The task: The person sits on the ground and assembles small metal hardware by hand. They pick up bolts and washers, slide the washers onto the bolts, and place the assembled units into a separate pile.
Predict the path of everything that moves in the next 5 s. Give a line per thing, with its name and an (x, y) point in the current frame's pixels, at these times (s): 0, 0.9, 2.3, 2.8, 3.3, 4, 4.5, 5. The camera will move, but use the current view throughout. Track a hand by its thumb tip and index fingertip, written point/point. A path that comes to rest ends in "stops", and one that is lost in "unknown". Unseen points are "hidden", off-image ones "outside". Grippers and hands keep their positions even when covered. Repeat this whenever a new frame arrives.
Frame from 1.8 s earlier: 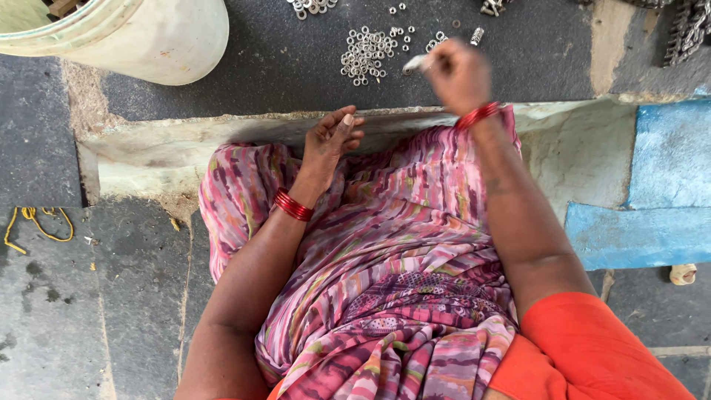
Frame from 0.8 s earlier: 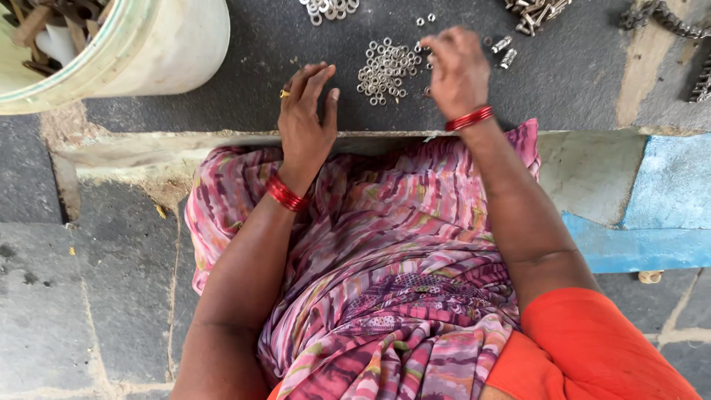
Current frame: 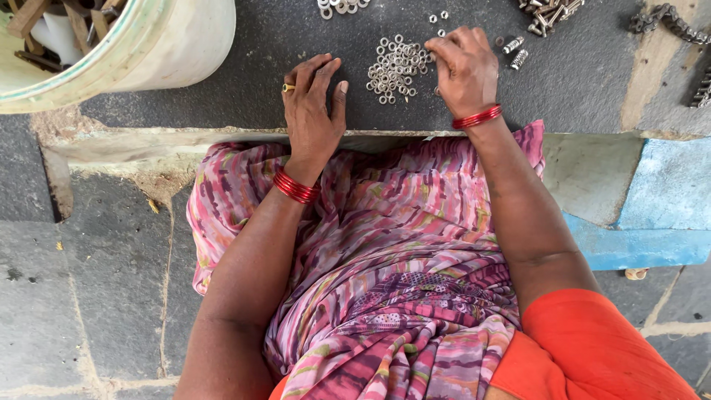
small steel bolt: hidden hidden hidden hidden hidden (538, 30) (535, 26) (351, 121)
handful of metal nuts: hidden hidden hidden outside (429, 5) stops
left hand: (343, 84)/(337, 61) (335, 78)/(333, 55) (340, 67)/(341, 50) (332, 66)/(334, 52) (332, 65)/(334, 54) (330, 68)/(335, 61) (337, 68)/(337, 53) (350, 126)/(352, 117)
right hand: (434, 51)/(431, 48) (373, 64)/(382, 21) unknown

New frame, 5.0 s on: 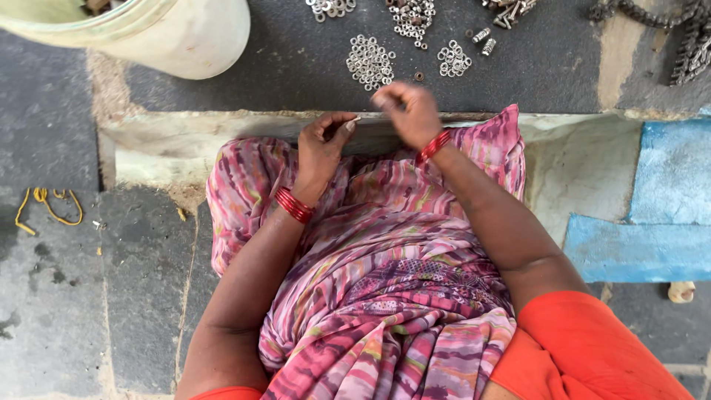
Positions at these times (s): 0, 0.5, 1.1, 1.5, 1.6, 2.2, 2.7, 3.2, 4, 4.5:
small metal washer: hidden hidden hidden hidden hidden (391, 81) (375, 98) (353, 118) (348, 116) hidden
right hand: (382, 99)/(382, 97) (390, 83)/(397, 77) (391, 84)/(394, 77) (391, 84)/(394, 80) (393, 81)/(396, 79) (393, 82)/(398, 77) (376, 99)/(380, 94) (358, 116)/(358, 111) (352, 114)/(349, 110) (396, 79)/(395, 71)

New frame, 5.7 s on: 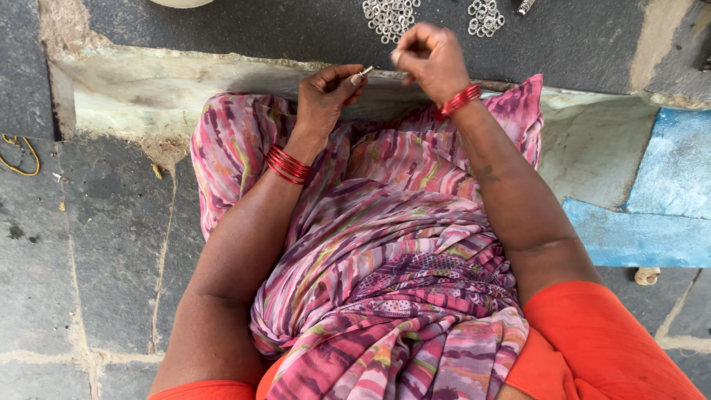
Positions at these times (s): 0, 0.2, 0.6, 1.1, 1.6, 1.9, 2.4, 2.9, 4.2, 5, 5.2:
small metal washer: (394, 53) (377, 67) (373, 72) (375, 70) (371, 75) (370, 74) hidden hidden hidden hidden hidden
small metal washer: hidden hidden hidden hidden hidden hidden hidden (402, 30) (375, 66) (360, 72) hidden
right hand: (396, 55)/(402, 53) (382, 67)/(385, 65) (379, 71)/(378, 69) (380, 69)/(375, 61) (375, 73)/(365, 68) (377, 73)/(369, 67) (403, 44)/(401, 40) (401, 33)/(410, 26) (381, 64)/(380, 57) (387, 61)/(384, 59) (405, 47)/(403, 47)

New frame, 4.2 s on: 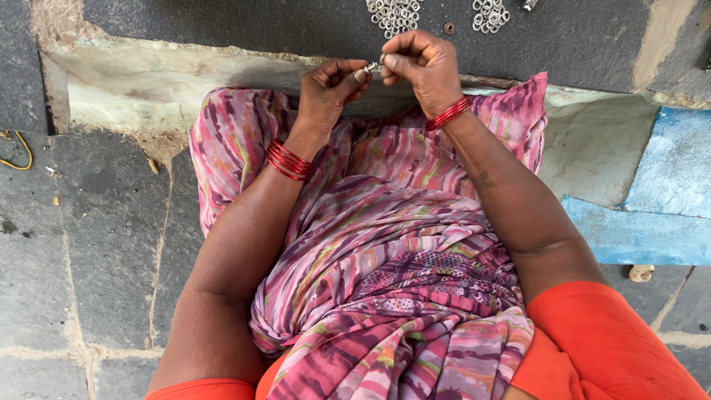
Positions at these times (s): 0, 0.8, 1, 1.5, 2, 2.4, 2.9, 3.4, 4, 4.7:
small steel bolt: (370, 68) (366, 64) (364, 65) (367, 66) (368, 68) (370, 65) (371, 62) (379, 44) (390, 50) (391, 50)
small metal washer: (381, 60) (365, 66) hidden hidden hidden hidden hidden hidden hidden hidden
small metal washer: hidden hidden hidden hidden (408, 28) (378, 52) (378, 52) (384, 32) (395, 42) hidden
left hand: (361, 72)/(363, 64) (358, 70)/(361, 63) (356, 69)/(359, 61) (359, 71)/(362, 63) (360, 72)/(362, 64) (362, 70)/(364, 63) (363, 66)/(365, 59) (372, 50)/(375, 42) (382, 55)/(386, 47) (381, 56)/(385, 44)
right hand: (387, 57)/(386, 51) (393, 55)/(390, 52) (411, 41)/(409, 41) (408, 30)/(416, 16) (407, 30)/(412, 29) (379, 57)/(379, 54) (381, 57)/(381, 54) (395, 45)/(389, 36) (405, 44)/(397, 35) (417, 34)/(410, 35)

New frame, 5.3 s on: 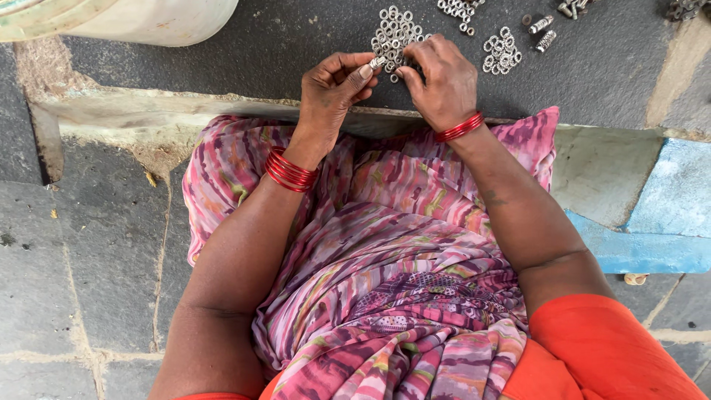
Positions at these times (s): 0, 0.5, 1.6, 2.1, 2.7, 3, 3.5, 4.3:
small steel bolt: (377, 62) (390, 71) (388, 68) (390, 68) (389, 69) (381, 62) (381, 66) (391, 71)
small metal washer: (401, 61) (415, 57) (394, 66) (393, 66) hidden hidden hidden hidden
small steel nut: hidden hidden hidden hidden hidden hidden (473, 33) (400, 71)
left hand: (367, 70)/(370, 58) (379, 76)/(384, 67) (377, 72)/(382, 65) (381, 74)/(384, 67) (377, 74)/(383, 60) (369, 69)/(374, 55) (370, 72)/(373, 61) (379, 77)/(383, 69)
right hand: (400, 70)/(408, 54) (415, 56)/(416, 53) (397, 71)/(404, 65) (395, 74)/(399, 62) (412, 68)/(412, 48) (466, 40)/(467, 33) (485, 35)/(493, 28) (404, 73)/(399, 63)

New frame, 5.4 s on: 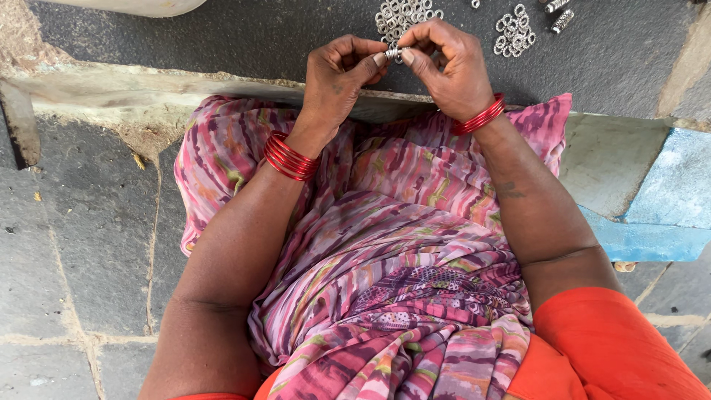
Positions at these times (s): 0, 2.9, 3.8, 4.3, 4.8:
small steel bolt: (393, 53) outside (546, 1) stops
small steel bolt: hidden hidden (376, 57) (352, 21) (355, 14)
left hand: (380, 56)/(383, 50) (379, 51)/(385, 30) (371, 47)/(377, 39) (343, 26)/(345, 17) (344, 24)/(345, 12)
right hand: (406, 47)/(406, 44) outside (411, 29)/(416, 27) unknown

